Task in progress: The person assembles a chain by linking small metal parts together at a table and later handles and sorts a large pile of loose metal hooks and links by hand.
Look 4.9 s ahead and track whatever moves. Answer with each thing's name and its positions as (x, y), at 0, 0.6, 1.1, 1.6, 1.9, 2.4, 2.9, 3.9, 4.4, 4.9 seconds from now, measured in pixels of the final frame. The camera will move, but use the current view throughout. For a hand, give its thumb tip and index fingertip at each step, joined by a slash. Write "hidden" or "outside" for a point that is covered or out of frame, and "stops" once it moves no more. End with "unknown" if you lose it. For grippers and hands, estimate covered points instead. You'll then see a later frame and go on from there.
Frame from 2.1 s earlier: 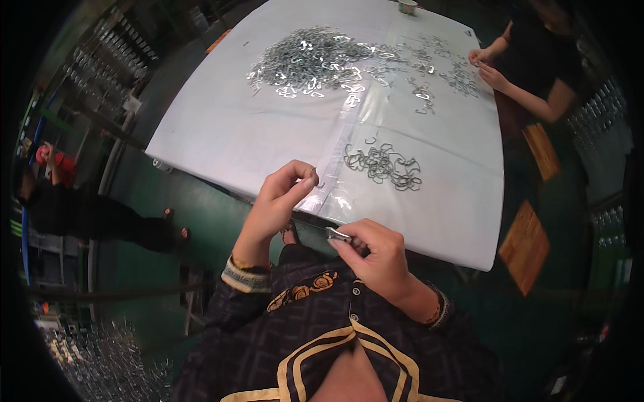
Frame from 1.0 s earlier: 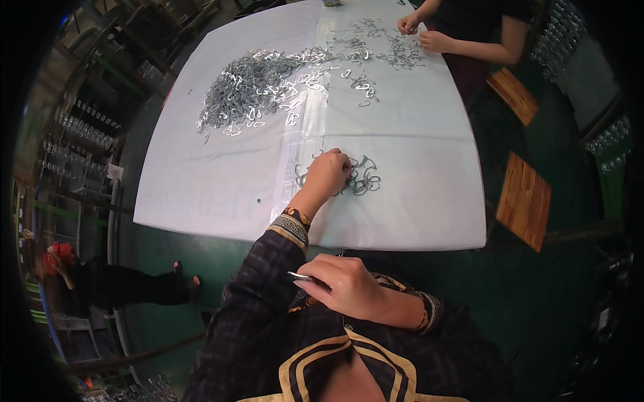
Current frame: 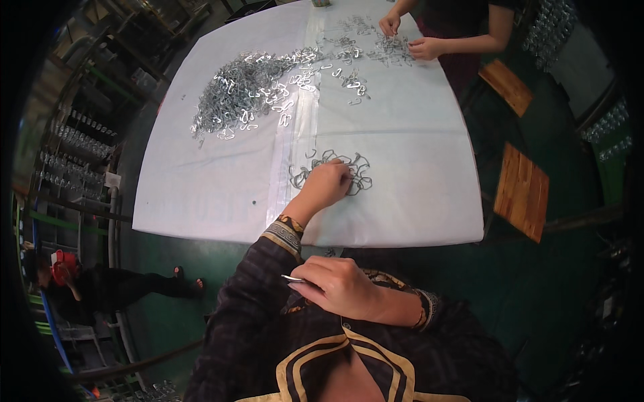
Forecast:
chain of shiny metal links: (296, 280) (296, 281) (298, 276) (282, 260) (277, 260) (267, 268) (243, 290) (130, 396) outside outside
left hand: (347, 179)/(345, 179) (335, 177)/(334, 174) (330, 180)/(327, 178) (268, 266)/(262, 264) (269, 269)/(260, 268) (258, 271)/(250, 271) (203, 286)/(196, 289) unknown
right hand: (295, 283)/(297, 276) (295, 285)/(297, 278) (295, 281)/(298, 273) (288, 268)/(288, 259) (282, 267)/(281, 258) (268, 276)/(266, 265) (275, 262)/(273, 245) (433, 152)/(453, 138) (437, 166)/(461, 154) (444, 149)/(462, 143)

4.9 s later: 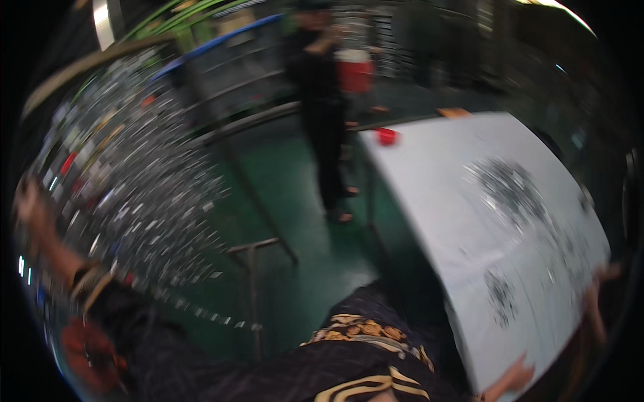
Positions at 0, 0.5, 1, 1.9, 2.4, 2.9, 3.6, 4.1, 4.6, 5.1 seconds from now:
chain of shiny metal links: (176, 304) (129, 268) (110, 251) hidden hidden hidden hidden hidden hidden hidden
small bunch of dark wire hooks: (500, 297) (500, 297) (500, 297) (500, 297) (500, 297) (500, 297) (498, 306) (507, 321) (514, 308) (507, 347)
left hand: (29, 174)/(27, 172) (33, 159)/(34, 160) (42, 131)/(41, 134) (40, 120)/(40, 122) (44, 121)/(42, 124) (174, 156)/(172, 152) (481, 318)/(508, 284) (504, 330)/(507, 324) (520, 310)/(513, 312) (502, 354)/(506, 348)
right hand: (527, 357)/(534, 365) (507, 337)/(520, 345) (505, 342)/(515, 352) (515, 349)/(527, 359) (520, 353)/(531, 363) (523, 353)/(532, 364) (492, 349)/(518, 349) (497, 351)/(517, 350) (497, 356)/(515, 355) (512, 348)/(509, 328)

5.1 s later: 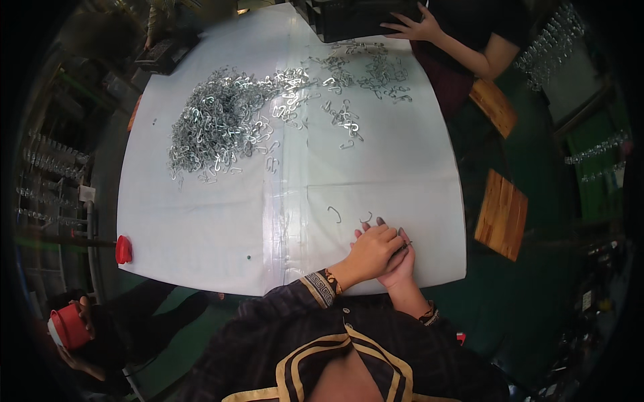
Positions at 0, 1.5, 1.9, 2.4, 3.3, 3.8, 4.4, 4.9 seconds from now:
small bunch of dark wire hooks: (396, 244) (414, 113) hidden hidden hidden hidden hidden hidden
large pile of shiny silver hooks: (220, 122) (220, 122) (220, 122) (220, 122) (220, 122) (206, 121) (205, 124) (226, 126)
left hand: (400, 253)/(398, 246) (407, 109)/(407, 95) (249, 252)/(239, 246) (343, 262)/(342, 256) (230, 164)/(205, 149) (233, 128)/(227, 113) (272, 117)/(260, 112) (236, 124)/(218, 102)
right hand: (404, 230)/(376, 220) (378, 209)/(378, 200) (357, 196)/(363, 194) (385, 209)/(364, 226) (420, 236)/(431, 224) (425, 240)/(438, 227) stops

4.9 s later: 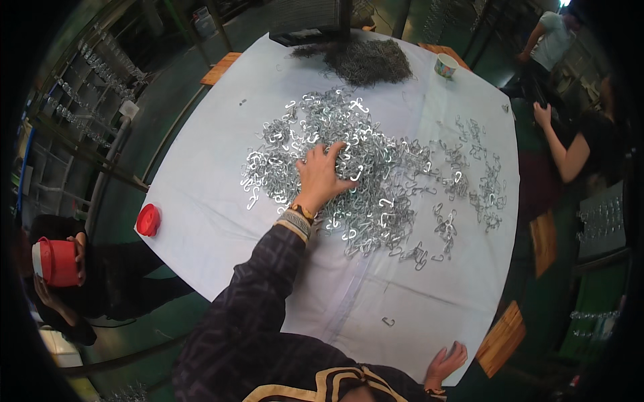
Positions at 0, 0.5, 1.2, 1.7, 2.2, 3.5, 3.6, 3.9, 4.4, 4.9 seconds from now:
large pile of shiny silver hooks: (332, 169) (337, 172) (351, 178) (351, 184) (351, 189) (345, 192) (345, 195) (351, 199) (344, 197) (340, 189)
left hand: (348, 178)/(341, 144) (427, 224)/(443, 207) (356, 222)/(366, 195) (326, 231)/(339, 203) (343, 204)/(348, 181) (366, 225)/(375, 210) (373, 244)/(383, 230) (377, 256)/(386, 241) (364, 302)/(379, 270) (363, 248)/(365, 228)
right hand: (445, 350)/(457, 344) (445, 350)/(457, 345) (442, 331)/(459, 326) (396, 224)/(405, 214) (440, 208)/(443, 201) (429, 241)/(429, 235) (426, 262)/(427, 256) (419, 282)/(426, 273) (409, 276)/(417, 265) (409, 249)/(417, 238)

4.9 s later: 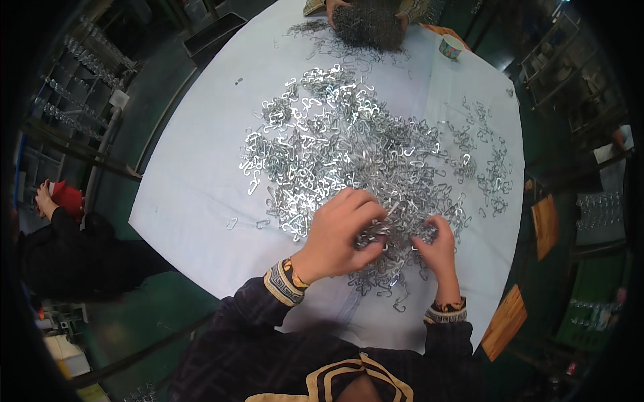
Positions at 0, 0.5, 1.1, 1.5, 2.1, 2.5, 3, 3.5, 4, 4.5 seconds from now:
left hand: (380, 237)/(383, 216) (361, 234)/(369, 213) (335, 116)/(335, 105) (329, 84)/(323, 71) (325, 88)/(328, 85) (340, 121)/(344, 115) (370, 63)/(346, 35) (331, 47)/(312, 26) (392, 50)/(368, 29) (374, 28)/(372, 26)
right hand: (420, 234)/(428, 223) (438, 216)/(447, 209) (377, 135)/(386, 125) (380, 132)/(387, 117) (387, 103)/(386, 101) (395, 107)/(410, 93) unknown

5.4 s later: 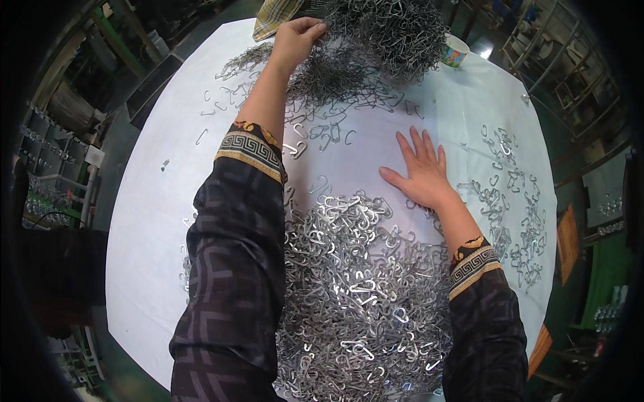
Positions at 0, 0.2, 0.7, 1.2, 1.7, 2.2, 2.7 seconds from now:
tangled clump of dark wire hooks: (327, 76) (327, 76) (327, 76) (327, 76) (305, 87) (330, 82) outside
left hand: (331, 28)/(324, 26) (330, 36)/(318, 35) (316, 26)/(322, 28) (285, 44)/(288, 51) (291, 74)/(270, 59) (331, 80)/(311, 59) outside

